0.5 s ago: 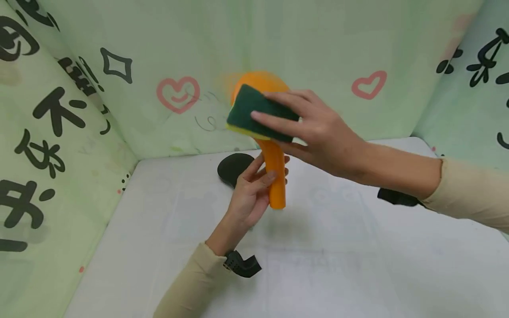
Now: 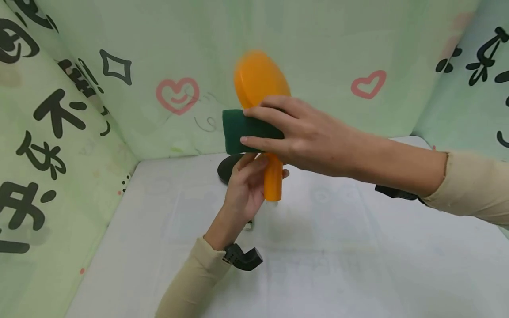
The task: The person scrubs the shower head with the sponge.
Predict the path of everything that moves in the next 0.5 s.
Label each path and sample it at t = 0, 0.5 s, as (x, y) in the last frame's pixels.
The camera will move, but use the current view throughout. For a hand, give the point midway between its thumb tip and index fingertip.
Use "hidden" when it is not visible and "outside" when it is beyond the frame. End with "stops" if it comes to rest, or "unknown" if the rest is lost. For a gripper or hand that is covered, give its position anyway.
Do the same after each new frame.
orange shower head: (265, 102) (238, 121)
green and yellow sponge: (251, 132) (262, 194)
left hand: (273, 150) (259, 144)
right hand: (265, 151) (279, 198)

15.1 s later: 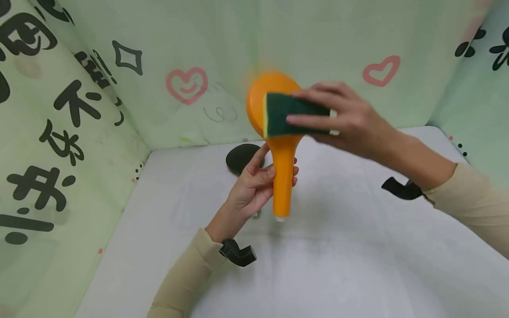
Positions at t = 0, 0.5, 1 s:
orange shower head: (282, 141) (291, 156) (289, 131)
green and yellow sponge: (295, 116) (286, 125) (275, 157)
left hand: (280, 154) (289, 171) (282, 170)
right hand: (303, 139) (301, 125) (290, 154)

